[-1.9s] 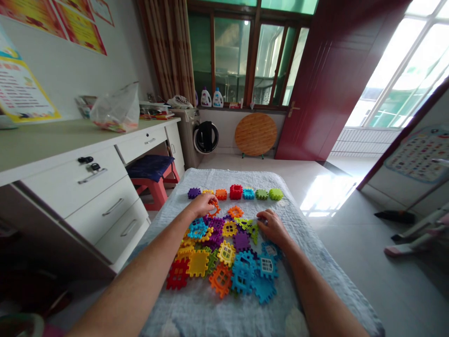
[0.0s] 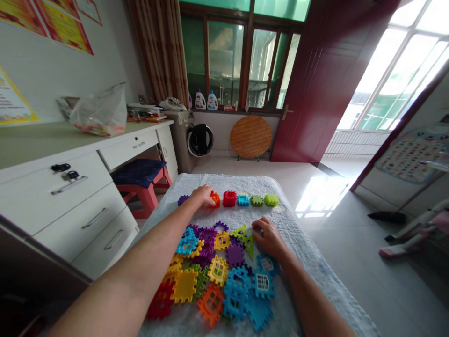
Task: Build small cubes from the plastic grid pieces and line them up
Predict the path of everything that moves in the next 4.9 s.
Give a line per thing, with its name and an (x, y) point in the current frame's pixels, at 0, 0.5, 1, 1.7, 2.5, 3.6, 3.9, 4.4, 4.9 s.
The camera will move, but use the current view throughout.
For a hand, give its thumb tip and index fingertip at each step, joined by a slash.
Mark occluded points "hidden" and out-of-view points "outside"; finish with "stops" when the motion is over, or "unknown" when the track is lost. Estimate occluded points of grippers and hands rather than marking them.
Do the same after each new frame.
small stack of purple grid pieces: (206, 235) (206, 235) (206, 235) (206, 235) (206, 235) (212, 244) (218, 237) (218, 241) (224, 241)
left hand: (213, 205)/(213, 197) (211, 209)/(216, 202) (211, 209)/(218, 193) (212, 229)/(219, 226) (208, 230)/(215, 231) (210, 252)/(217, 243) (213, 238)/(224, 234) (216, 232)/(228, 226) (220, 228)/(228, 226)

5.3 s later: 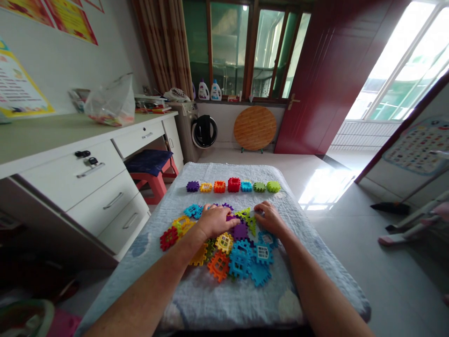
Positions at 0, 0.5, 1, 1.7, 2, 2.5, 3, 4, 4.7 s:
small stack of purple grid pieces: (232, 218) (232, 218) (238, 212) (236, 218) (238, 218) (234, 216) (233, 214) (182, 186) (183, 187)
left hand: (237, 221)/(230, 217) (229, 218)/(233, 216) (235, 218)/(245, 201) (241, 227)/(247, 213) (243, 233)/(246, 211) (238, 230)/(238, 196) (239, 228)/(238, 198) (178, 193)/(185, 184) (177, 195)/(186, 186)
right hand: (256, 215)/(254, 212) (257, 211)/(253, 206) (246, 213)/(243, 212) (245, 217)/(241, 216) (245, 218)/(240, 215) (239, 223)/(237, 209) (239, 221)/(239, 209) (247, 215)/(245, 208) (247, 217)/(243, 209)

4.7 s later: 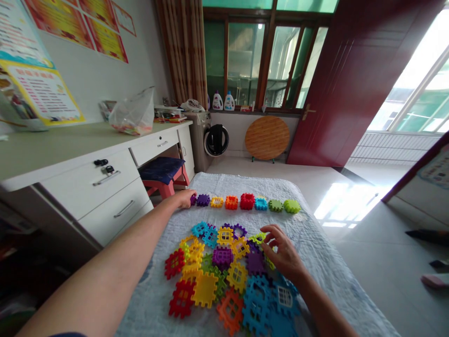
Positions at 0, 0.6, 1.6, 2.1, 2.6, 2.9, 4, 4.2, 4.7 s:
left hand: (187, 208)/(196, 199) (201, 207)/(209, 194) (186, 207)/(196, 198) (185, 207)/(195, 199) (184, 210)/(194, 194) (196, 231)/(204, 223) (193, 238)/(196, 233) (194, 238)/(197, 232) (191, 235)/(193, 231)
right hand: (265, 245)/(260, 235) (265, 246)/(260, 235) (265, 245)/(261, 235) (265, 245)/(261, 235) (274, 235)/(271, 228) (276, 234)/(273, 229) (270, 242)/(265, 234) (264, 248)/(256, 231) (263, 254)/(260, 244)

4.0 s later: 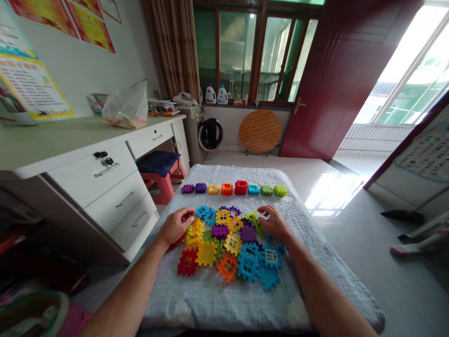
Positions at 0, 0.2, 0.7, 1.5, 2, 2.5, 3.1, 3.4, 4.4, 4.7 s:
solid purple square piece: (248, 234) (248, 234) (247, 233) (250, 223) (251, 224) (253, 220) (246, 216) stops
purple studded piece: (220, 230) (220, 230) (220, 230) (220, 232) (221, 232) (223, 232) (236, 216) (239, 213) (241, 214) (243, 215)
left hand: (194, 218)/(196, 214) (194, 218)/(197, 213) (192, 215)/(193, 212) (219, 239)/(229, 235) (216, 237)/(230, 235) (222, 228)/(227, 230) (239, 211)/(239, 210) (247, 218)/(245, 210) (247, 216)/(245, 208) (246, 225)/(249, 207)
right hand: (260, 218)/(256, 212) (255, 223)/(249, 210) (254, 227)/(251, 220) (254, 220)/(252, 217) (252, 232)/(248, 216) (251, 227)/(249, 211) (242, 225)/(246, 209) stops

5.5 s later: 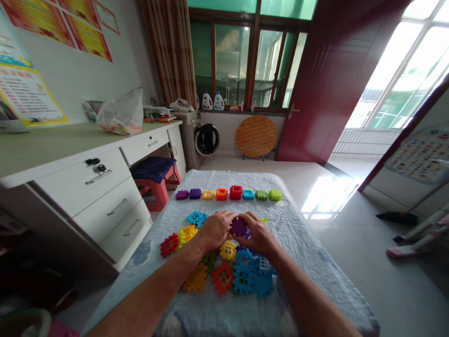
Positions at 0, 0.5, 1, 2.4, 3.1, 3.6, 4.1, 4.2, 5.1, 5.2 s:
solid purple square piece: (239, 227) (236, 227) (239, 227) (184, 192) (182, 192) (182, 192) hidden hidden hidden hidden
left hand: (230, 230)/(240, 219) (225, 232)/(237, 219) (236, 234)/(240, 222) (177, 201)/(187, 191) (174, 200)/(184, 183) (182, 207)/(191, 203) (191, 198)/(200, 185) (191, 199)/(201, 187) (190, 200)/(200, 181) unknown
right hand: (236, 237)/(237, 218) (237, 238)/(237, 220) (239, 236)/(237, 219) (259, 217)/(258, 207) (259, 217)/(258, 207) (259, 219)/(257, 213) stops

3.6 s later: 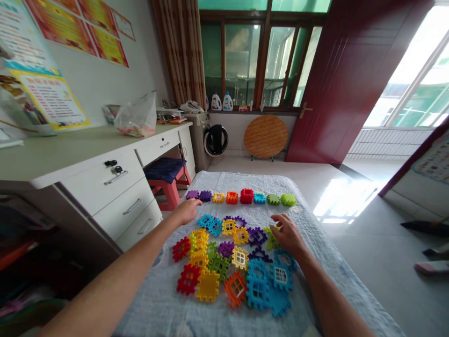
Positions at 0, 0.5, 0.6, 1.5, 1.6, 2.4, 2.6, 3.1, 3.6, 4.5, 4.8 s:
dark purple frame piece: (257, 236) (257, 236) (257, 236) (257, 236) (257, 236) (257, 236) (257, 236) (257, 236) (257, 234) (266, 230) (267, 227)
left hand: (193, 210)/(202, 205) (201, 200)/(211, 187) (202, 201)/(211, 189) (200, 202)/(210, 183) unknown
right hand: (272, 226)/(270, 219) (273, 225)/(270, 218) (273, 225)/(270, 218) (273, 225)/(270, 218) (272, 226)/(270, 217) (272, 226)/(270, 218) (273, 226)/(271, 218) (277, 223)/(275, 218) (261, 242)/(257, 225) (272, 228)/(269, 220) (266, 235)/(265, 220)

